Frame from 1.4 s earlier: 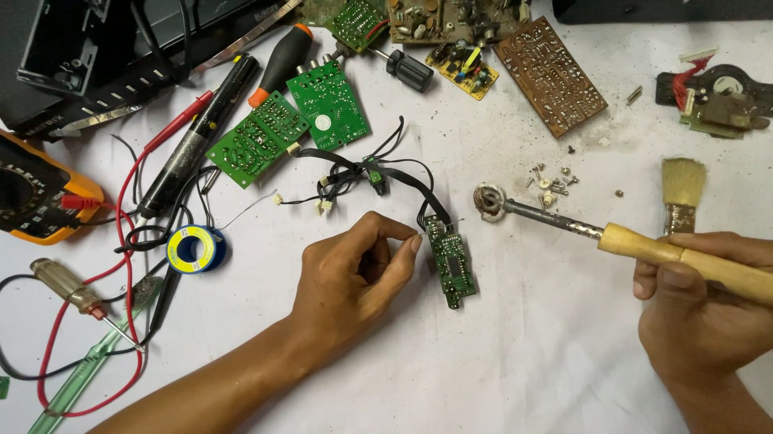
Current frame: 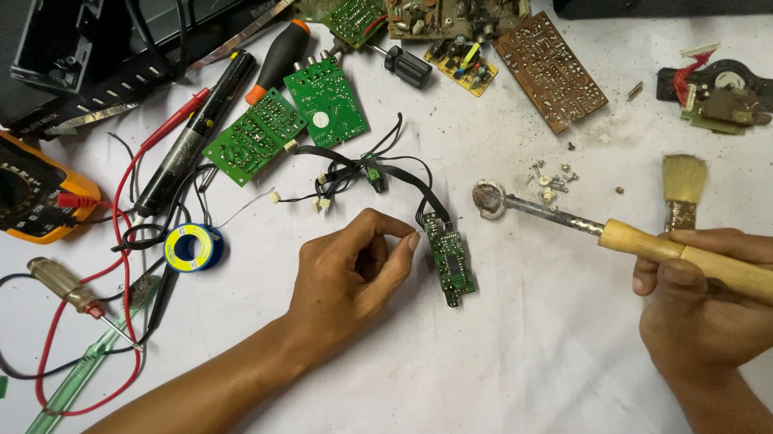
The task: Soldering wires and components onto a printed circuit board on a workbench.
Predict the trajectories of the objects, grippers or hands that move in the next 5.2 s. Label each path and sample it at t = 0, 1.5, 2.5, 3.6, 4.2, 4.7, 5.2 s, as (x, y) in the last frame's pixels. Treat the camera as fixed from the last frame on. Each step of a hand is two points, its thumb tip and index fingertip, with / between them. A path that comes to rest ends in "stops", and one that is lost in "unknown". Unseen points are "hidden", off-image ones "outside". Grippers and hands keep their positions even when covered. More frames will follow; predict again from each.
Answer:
right hand: (676, 261)/(684, 243) (675, 261)/(701, 246) (667, 258)/(690, 245) (671, 250)/(693, 242) (668, 255)/(688, 243) stops

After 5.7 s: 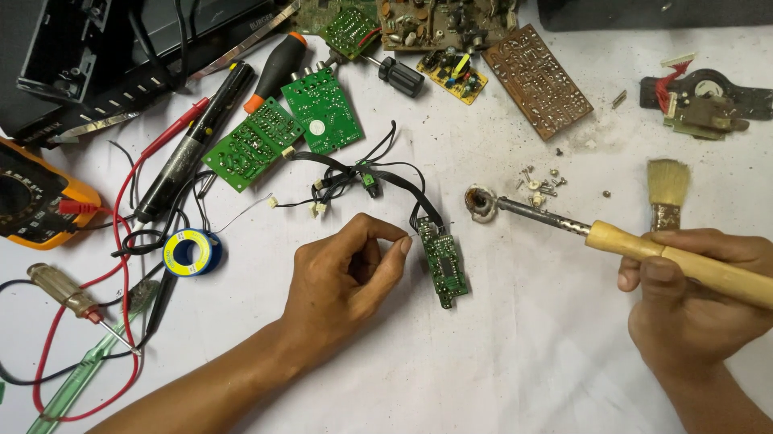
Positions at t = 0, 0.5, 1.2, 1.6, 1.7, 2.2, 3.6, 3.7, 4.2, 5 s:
soldering iron with wooden handle: (616, 240) (617, 244) (632, 243) (632, 243) (632, 244) (632, 244) (618, 257) (620, 259) (607, 267) (595, 269)
short piece of thin solder wire: hidden (448, 230) (459, 198) (458, 200) (458, 199) (460, 197) (407, 247) stops
left hand: (404, 247)/(399, 248) (417, 245)/(414, 243) (445, 198)/(437, 199) (447, 200)/(441, 201) (447, 199)/(441, 199) (449, 196)/(446, 194) (392, 255)/(389, 263) (391, 255)/(388, 264) (393, 258)/(389, 268) (388, 259)/(383, 273)
right hand: (656, 256)/(675, 248) (663, 253)/(685, 246) (678, 258)/(689, 248) (679, 264)/(699, 250) (677, 260)/(697, 249) (682, 264)/(701, 252) (675, 247)/(663, 261) (674, 252)/(653, 271) (663, 253)/(651, 268) (651, 267)/(646, 266)

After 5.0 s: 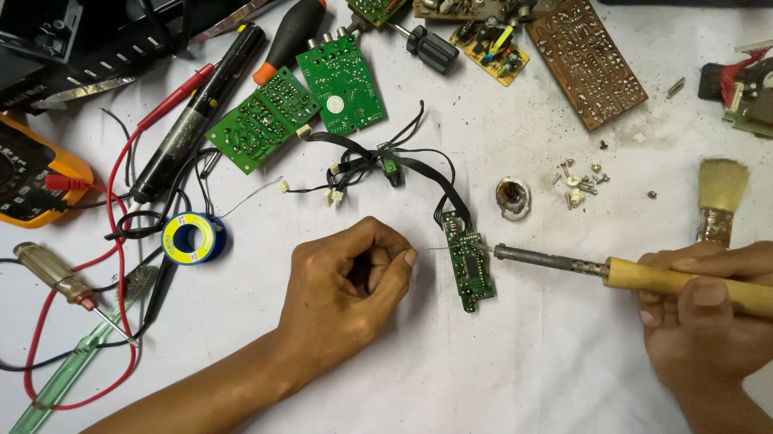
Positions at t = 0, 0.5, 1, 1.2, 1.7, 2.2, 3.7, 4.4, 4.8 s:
right hand: (704, 280)/(690, 275) (716, 300)/(694, 280) (722, 305)/(702, 290) (715, 310)/(696, 290) (710, 312)/(692, 291) (708, 307)/(695, 291) (716, 307)/(695, 286) (711, 312)/(691, 291) (707, 307)/(693, 288)

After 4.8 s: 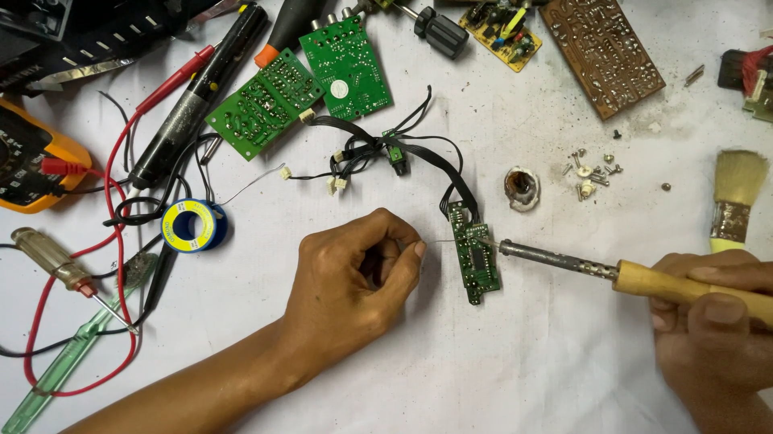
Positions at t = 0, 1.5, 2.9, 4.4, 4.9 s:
soldering iron with wooden handle: (641, 281) (647, 279) (646, 281) (650, 284) (660, 285)
right hand: (722, 303)/(707, 284) (732, 292)/(708, 280) (730, 300)/(711, 284) (743, 303)/(716, 283) (707, 305)/(688, 323)

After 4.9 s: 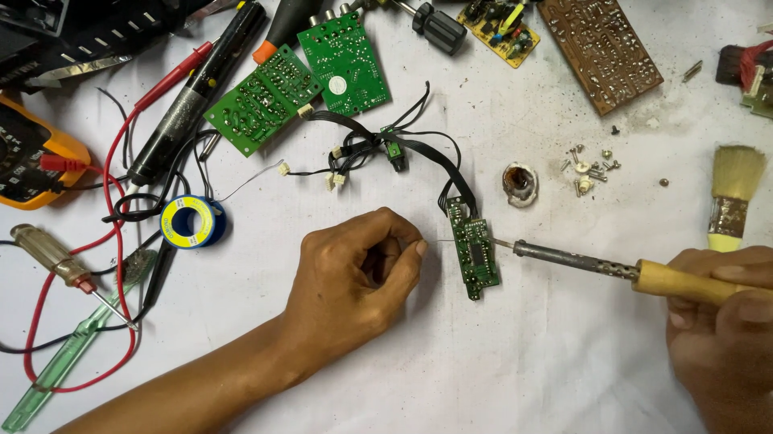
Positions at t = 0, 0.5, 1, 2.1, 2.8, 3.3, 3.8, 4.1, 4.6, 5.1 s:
right hand: (706, 300)/(687, 318) (699, 273)/(681, 310) (736, 303)/(711, 283) (713, 290)/(681, 327) (746, 295)/(708, 279) (740, 301)/(716, 278) (718, 298)/(690, 328) (710, 299)/(695, 324) (750, 284)/(717, 279) (740, 281)/(716, 277)

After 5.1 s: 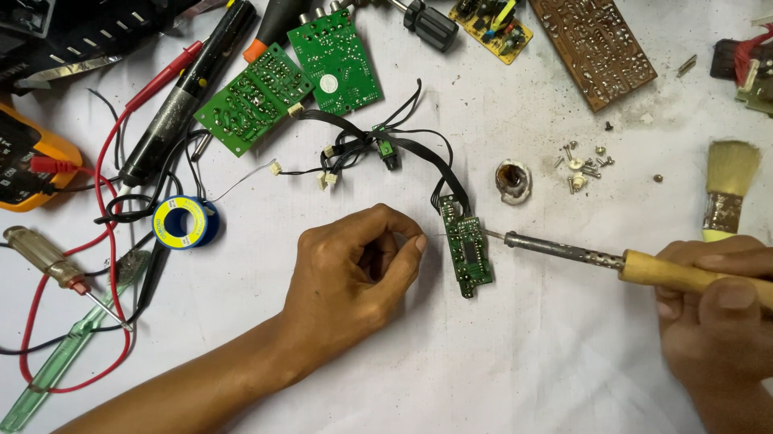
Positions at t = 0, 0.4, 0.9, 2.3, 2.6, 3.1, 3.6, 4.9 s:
right hand: (736, 276)/(712, 272) (737, 282)/(711, 273) (748, 281)/(714, 273) (740, 282)/(711, 270) (738, 279)/(713, 271) (737, 282)/(710, 271) (708, 282)/(692, 316) (706, 284)/(688, 321)

